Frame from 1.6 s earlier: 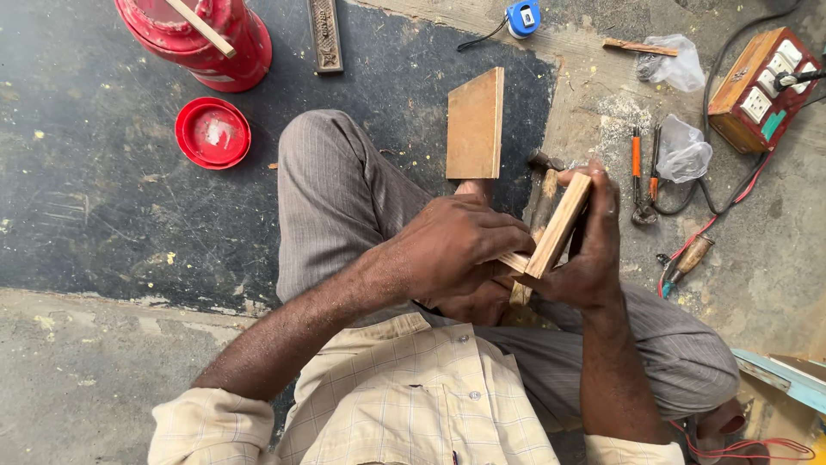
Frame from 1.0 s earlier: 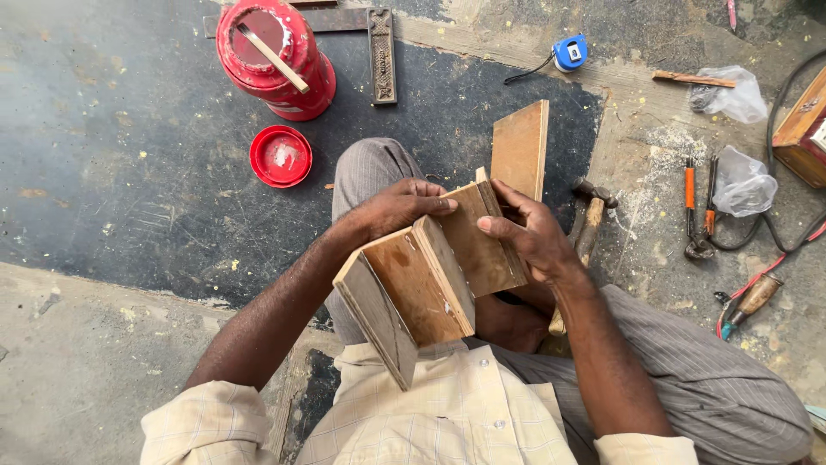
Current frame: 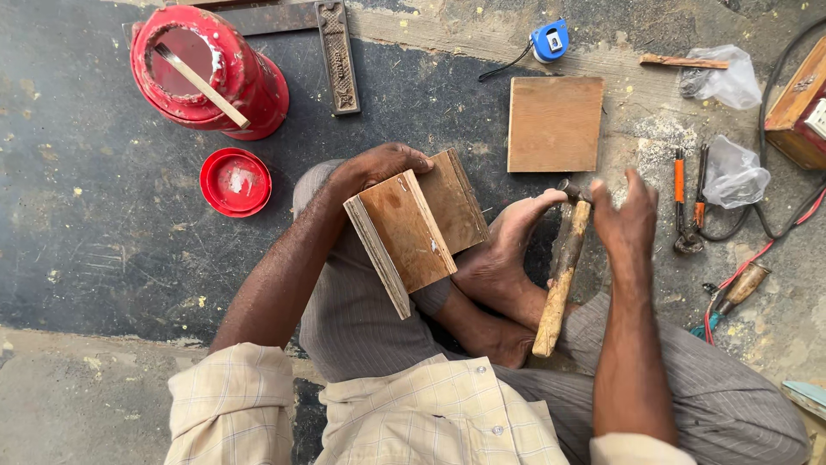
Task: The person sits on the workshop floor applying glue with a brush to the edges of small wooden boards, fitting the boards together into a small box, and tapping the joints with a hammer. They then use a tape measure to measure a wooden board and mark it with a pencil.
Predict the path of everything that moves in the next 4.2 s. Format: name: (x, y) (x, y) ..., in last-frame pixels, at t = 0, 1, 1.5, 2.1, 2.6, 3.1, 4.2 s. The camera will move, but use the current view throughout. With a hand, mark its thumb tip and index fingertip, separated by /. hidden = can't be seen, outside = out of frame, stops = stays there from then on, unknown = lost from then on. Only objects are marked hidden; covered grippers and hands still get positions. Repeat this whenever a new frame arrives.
wooden-handled hammer: (564, 262) (493, 183) (493, 198) (488, 201) (485, 204) (485, 207) (588, 248)
right hand: (592, 188)/(630, 172) (507, 204)/(509, 178) (507, 218)/(508, 191) (501, 215)/(499, 186) (500, 214)/(508, 190) (502, 220)/(511, 192) (588, 224)/(595, 205)

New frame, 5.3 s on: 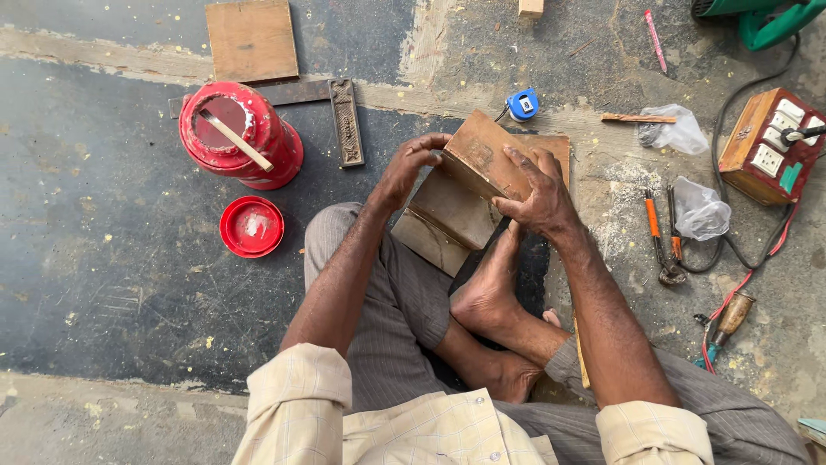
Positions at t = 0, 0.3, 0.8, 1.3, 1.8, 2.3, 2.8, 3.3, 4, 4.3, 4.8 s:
stepped plywood assembly: (465, 196) (468, 196) (470, 191) (469, 183) (479, 204) (489, 220) stops
left hand: (448, 158)/(457, 142) (461, 143)/(468, 145) (454, 136)/(459, 127) (448, 132)/(444, 114) (461, 156)/(467, 156) (474, 172)/(474, 170) (477, 170)/(472, 161) (459, 172)/(449, 117) (522, 122)/(472, 148) (527, 137)/(473, 140) (523, 141)/(468, 145)
right hand: (497, 208)/(510, 147) (513, 202)/(540, 137) (530, 176)/(553, 155) (506, 176)/(508, 152) (528, 227)/(524, 222) (531, 252)/(593, 194) (532, 243)/(544, 219) (538, 236)/(541, 218) (539, 230)/(547, 212) (537, 230)/(544, 214) (561, 254)/(587, 227)

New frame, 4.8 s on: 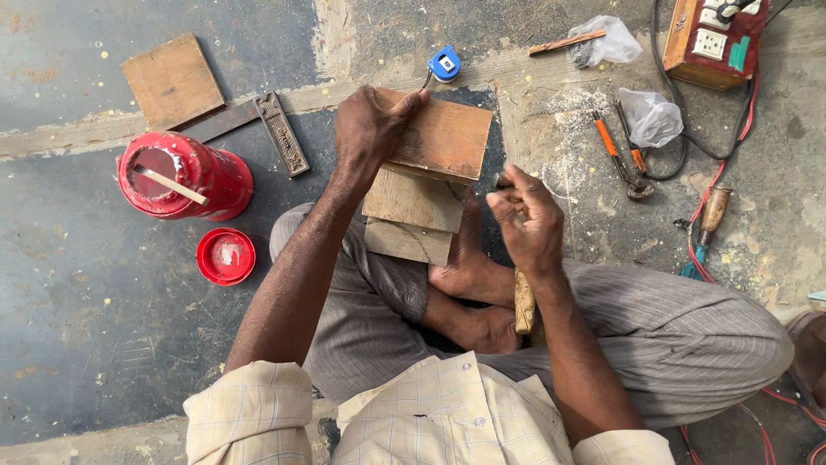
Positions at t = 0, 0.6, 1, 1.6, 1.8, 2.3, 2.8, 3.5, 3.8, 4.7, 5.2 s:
wooden-handled hammer: (523, 278) (523, 278) (523, 278) (508, 207) (516, 205) (516, 202) (511, 212) (521, 210) (545, 237) (527, 244) (527, 244)
left hand: (427, 98)/(384, 116) (429, 95)/(388, 115) (430, 93)/(386, 108) (433, 87)/(394, 117) (433, 88)/(397, 115) (433, 94)/(397, 121) (432, 97)/(396, 126) (433, 95)/(398, 121) (404, 94)/(414, 107) (408, 180)/(387, 130) (365, 179)/(378, 140)
right hand: (492, 197)/(512, 163) (462, 179)/(463, 163) (524, 191)/(548, 164) (516, 227)/(524, 189) (523, 226)/(536, 189) (525, 226)/(532, 185) (514, 229)/(517, 189) (525, 224)/(540, 187) (537, 206)/(544, 188) (477, 205)/(467, 175) (666, 146)/(662, 135)

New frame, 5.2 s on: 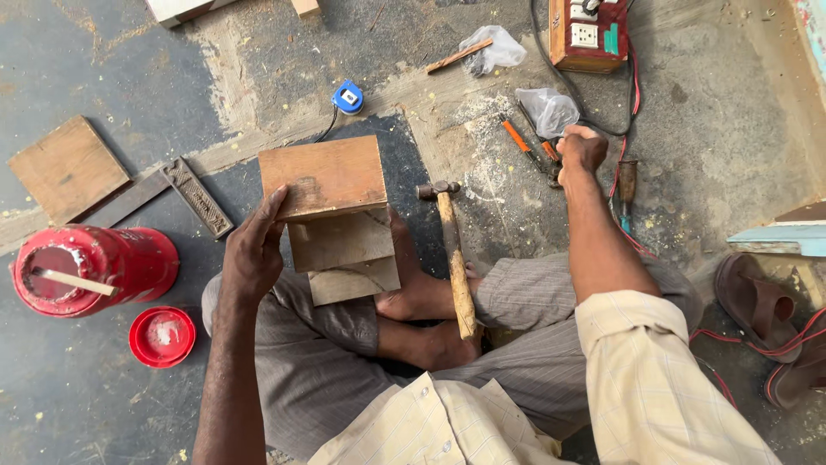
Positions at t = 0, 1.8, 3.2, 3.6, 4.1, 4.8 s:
stepped plywood assembly: (333, 220) (338, 203) (334, 211) (334, 207) (332, 209) (326, 212)
wooden-handled hammer: (453, 254) (453, 254) (457, 238) (459, 214) (393, 219) (398, 221)
left hand: (280, 226)/(281, 187) (263, 180)/(252, 157) (324, 184)/(322, 182) (328, 188)/(325, 183) stops
right hand: (568, 130)/(562, 120) (551, 89)/(556, 97) (451, 208)/(450, 204) (458, 212)/(462, 171) (409, 223)/(400, 190) (411, 227)/(394, 189)

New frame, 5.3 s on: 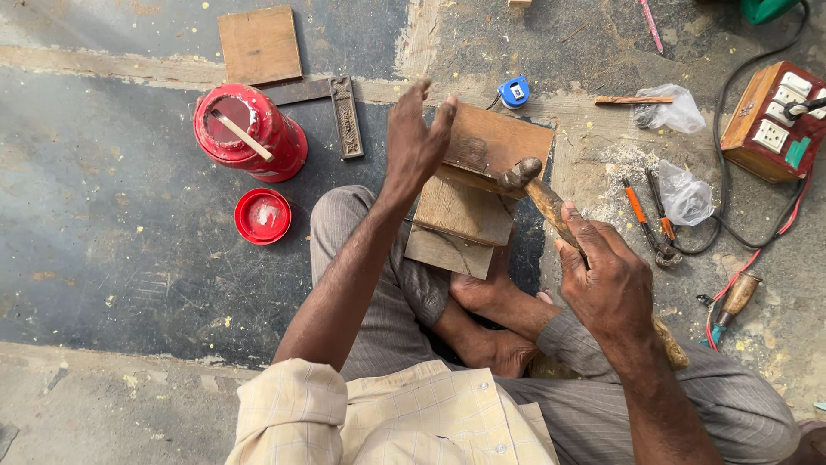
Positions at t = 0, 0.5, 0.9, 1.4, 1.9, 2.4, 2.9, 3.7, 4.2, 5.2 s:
stepped plywood assembly: (474, 189) (472, 183) (470, 185) (472, 184) (472, 187) (474, 188) (474, 190) (474, 191) (477, 192) (437, 187)
wooden-handled hammer: (578, 243) (576, 215) (575, 207) (565, 213) (552, 217) (548, 216) (545, 219) (540, 220) (597, 258) (565, 257)
left hand: (456, 93)/(427, 77) (490, 101)/(447, 133) (487, 103)/(448, 131) (488, 103)/(448, 133) (485, 104)/(450, 136) (484, 106)/(448, 134) (484, 106)/(447, 135) (485, 103)/(447, 134) (467, 115)/(473, 132) (377, 118)/(397, 126)
right hand: (558, 247)/(566, 205) (564, 232)/(578, 190) (555, 219)/(571, 179) (548, 229)/(553, 188) (540, 233)/(541, 199) (534, 231)/(540, 196) (526, 233)/(536, 202) (525, 231)/(538, 200) (599, 227)/(605, 217) (466, 252)/(470, 195)

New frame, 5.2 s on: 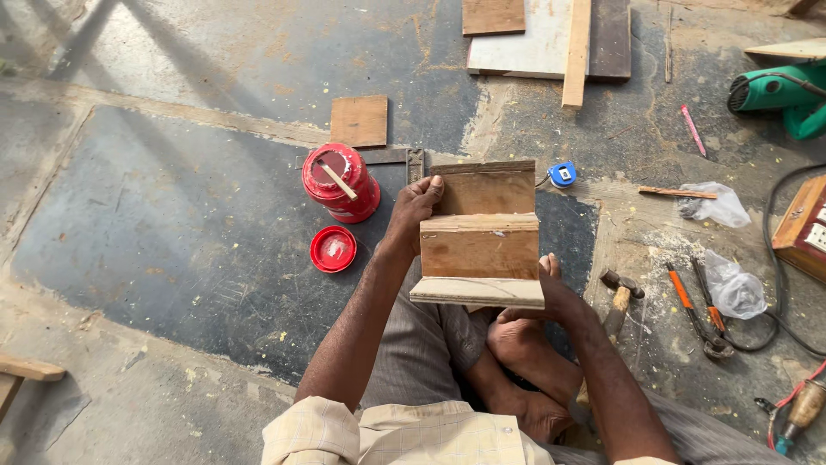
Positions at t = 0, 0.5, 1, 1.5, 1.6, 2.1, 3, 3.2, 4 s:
stepped plywood assembly: (479, 235) (475, 271) (427, 278) (513, 266) (533, 273) (504, 312) (502, 321) (507, 323) (554, 256)
square plywood board: hidden hidden (528, 237) (590, 255) (590, 255) (590, 255) (590, 255) (590, 255) hidden
left hand: (437, 177)/(452, 185) (435, 193)/(446, 211) (370, 205)/(388, 207) (462, 195)/(480, 186) (491, 201)/(507, 197) (487, 248)/(496, 251) (504, 261)/(506, 258) (506, 265)/(513, 263) (525, 213)/(542, 207)
right hand: (502, 307)/(510, 256) (556, 248)/(533, 248) (517, 262)/(543, 212) (604, 276)/(608, 265) (618, 313)/(616, 294) (515, 355)/(517, 323) (545, 365)/(540, 341) (534, 336)/(514, 305) (584, 285)/(586, 272)

